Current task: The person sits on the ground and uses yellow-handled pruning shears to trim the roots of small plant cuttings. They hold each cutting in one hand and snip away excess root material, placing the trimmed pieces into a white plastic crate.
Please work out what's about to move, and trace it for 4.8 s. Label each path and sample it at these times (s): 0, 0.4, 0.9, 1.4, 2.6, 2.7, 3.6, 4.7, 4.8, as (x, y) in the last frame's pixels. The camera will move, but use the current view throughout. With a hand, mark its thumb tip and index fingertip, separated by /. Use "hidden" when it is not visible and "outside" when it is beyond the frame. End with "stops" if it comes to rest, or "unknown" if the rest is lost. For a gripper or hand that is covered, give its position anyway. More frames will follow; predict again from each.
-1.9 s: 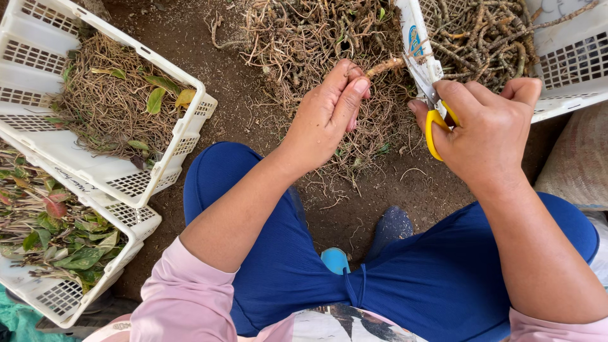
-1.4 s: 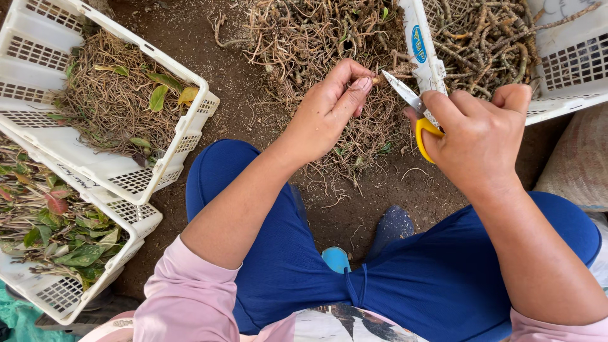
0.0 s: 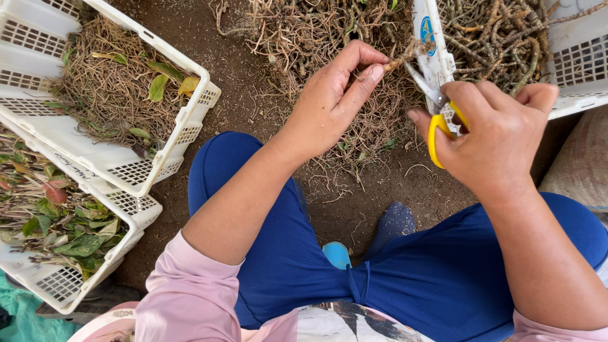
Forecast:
yellow-handled scissors: (439, 106) (446, 102) (446, 98) (447, 102) (447, 106) (449, 106) (453, 105) (454, 114) (457, 114)
left hand: (380, 73)/(382, 64) (386, 83)/(386, 64) (384, 85)/(384, 71) (378, 85)/(381, 70) (376, 78)/(381, 67) (376, 79)/(383, 69) (378, 82)/(382, 70) (377, 85)/(369, 80) (372, 84)/(371, 78)
right hand: (420, 120)/(452, 104) (439, 116)/(463, 103) (446, 111)/(463, 99) (449, 115)/(463, 106) (432, 122)/(460, 106) (433, 123)/(460, 106) (457, 125)/(469, 110) (440, 134)/(467, 115) (443, 133)/(473, 114)

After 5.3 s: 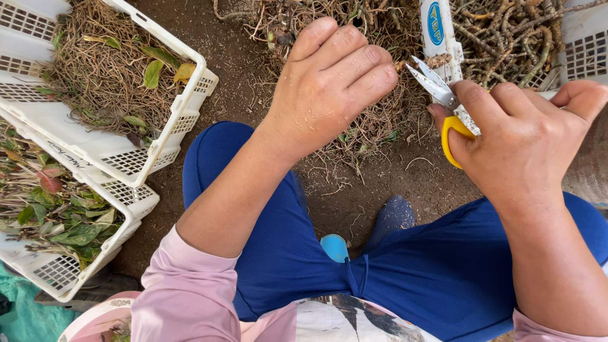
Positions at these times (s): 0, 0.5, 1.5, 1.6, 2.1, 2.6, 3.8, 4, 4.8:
yellow-handled scissors: (454, 106) (482, 90) (447, 100) (448, 100) (453, 95) stops
long orange-brown root cutting: (403, 66) (390, 57) (413, 61) (412, 60) (387, 73) (392, 101) (380, 103) (380, 101) (379, 95)
left hand: (371, 82)/(382, 77) (381, 70)/(399, 34) (402, 72)/(405, 70) (399, 75)/(403, 71) (380, 54)/(402, 58) (393, 67)/(409, 73) (384, 69)/(397, 68) (383, 68)/(397, 68) (379, 62)/(395, 61)
right hand: (454, 122)/(472, 107) (448, 102)/(469, 84) (442, 111)/(463, 98) (443, 109)/(462, 96) (448, 107)/(469, 93) (463, 112)/(469, 93) (478, 109)/(468, 84) stops

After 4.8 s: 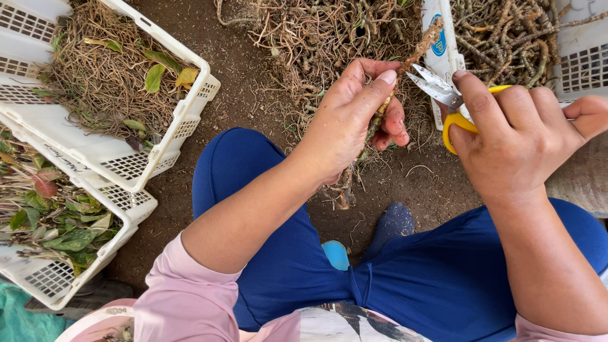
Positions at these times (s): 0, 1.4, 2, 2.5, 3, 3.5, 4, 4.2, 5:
yellow-handled scissors: (456, 103) (448, 111) (497, 90) (510, 100) (455, 132) (443, 136) (440, 132) (433, 137) (423, 118)
long orange-brown root cutting: (385, 105) (388, 106) (417, 91) (433, 109) (411, 85) (403, 96) (407, 91) (398, 96) (385, 91)
left hand: (386, 73)/(401, 72) (390, 77)/(403, 78) (408, 82)/(437, 87) (436, 106)/(447, 105) (419, 94)/(418, 86) (420, 107)/(416, 101) (405, 97)/(414, 84) (413, 103)/(408, 94) (385, 49)/(394, 36)
right hand: (482, 121)/(471, 95) (461, 122)/(461, 111) (467, 90)/(466, 64) (475, 96)/(470, 102) (423, 143)/(440, 126) (414, 149)/(437, 140) (414, 141)/(422, 136) (403, 150)/(425, 137) (399, 129)/(396, 129)

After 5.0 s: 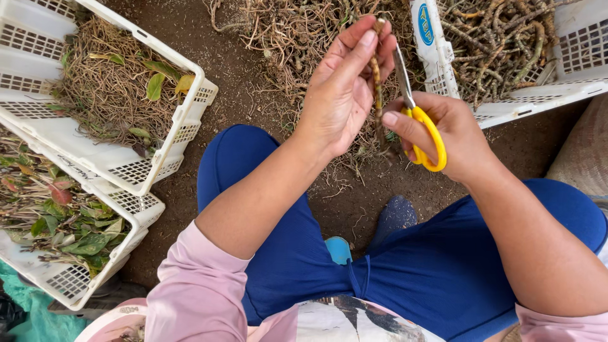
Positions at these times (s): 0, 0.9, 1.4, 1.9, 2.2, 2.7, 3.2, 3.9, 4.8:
yellow-handled scissors: (411, 107) (421, 114) (457, 92) (424, 118) (486, 81) (434, 110) (470, 87) (586, 120) (463, 114)
long orange-brown root cutting: (377, 84) (387, 39) (395, 56) (386, 59) (402, 74) (393, 67) (397, 67) (537, 19) (537, 19)
left hand: (367, 41)/(375, 28) (390, 51)/(396, 30) (398, 64)/(399, 61) (397, 59)/(384, 61) (413, 76)/(402, 76) (408, 71)/(391, 62) (411, 73)/(396, 67) (357, 15)/(357, 14) (332, 84)/(333, 83)
right hand: (388, 120)/(387, 121) (395, 125)/(395, 124) (420, 99)/(429, 99) (402, 125)/(408, 117) (453, 77)/(456, 80) (408, 123)/(409, 116) (439, 88)/(438, 94) (556, 76)/(555, 68) (437, 127)/(442, 103)

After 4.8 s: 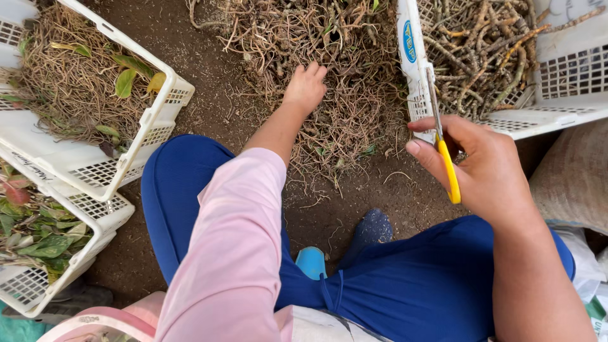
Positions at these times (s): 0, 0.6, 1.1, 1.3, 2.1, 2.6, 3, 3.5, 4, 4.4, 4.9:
yellow-handled scissors: (440, 140) (431, 136) (411, 154) (409, 153) (430, 154) (420, 164) (419, 156) (429, 147) (436, 142) (461, 140) (497, 124)
short pale forked root cutting: hidden (362, 47) (386, 90) (390, 90) (370, 66) (336, 63) (365, 118) (386, 165) (363, 140) (381, 113) (386, 114)
left hand: (317, 90)/(318, 89) (363, 69)/(358, 62) (377, 113)/(387, 93) (382, 116)/(391, 97) (367, 90)/(376, 71) (353, 73)/(333, 72) (381, 122)/(367, 111) (387, 147)/(385, 143) (378, 140)/(373, 127) (390, 132)/(391, 104) (399, 134)/(394, 102)
right hand: (413, 150)/(420, 126) (400, 143)/(416, 129) (380, 165)/(403, 154) (381, 160)/(402, 151) (403, 162)/(405, 154) (391, 170)/(413, 153) (389, 164)/(412, 155) (413, 141)/(440, 136) (428, 145)/(450, 128) (429, 136)/(424, 109) (458, 116)/(463, 118)

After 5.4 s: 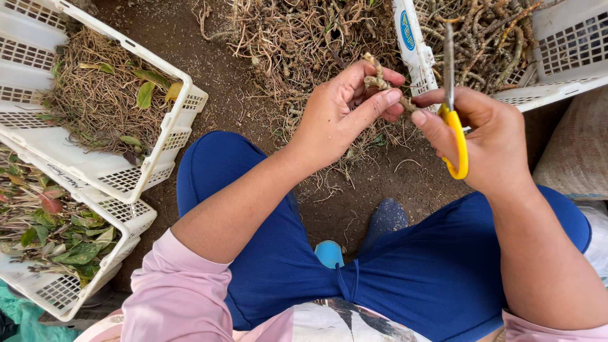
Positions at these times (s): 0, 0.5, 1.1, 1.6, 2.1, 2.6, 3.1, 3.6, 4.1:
yellow-handled scissors: (449, 111) (441, 115) (441, 114) (517, 81) (447, 134) (400, 161) (407, 140) (427, 139) (428, 141)
short pale forked root cutting: (389, 89) (390, 93) (386, 94) (467, 39) hidden hidden hidden hidden hidden
greenish root cutting with thin side root: hidden hidden hidden hidden hidden hidden (363, 4) (361, 57) (389, 80)
left hand: (391, 95)/(399, 82) (396, 102)/(398, 98) (388, 88)/(380, 95) (359, 44)/(371, 47) (352, 34)/(351, 41) (362, 33)/(365, 29) outside (353, 61)/(360, 47) (374, 87)/(386, 58)
right hand: (419, 121)/(421, 107) (409, 120)/(418, 111) (413, 123)/(417, 111) (484, 93)/(487, 89) (421, 145)/(425, 126) (387, 178)/(392, 161) (391, 154)/(401, 143) (398, 157)/(417, 135) (399, 156)/(410, 134)

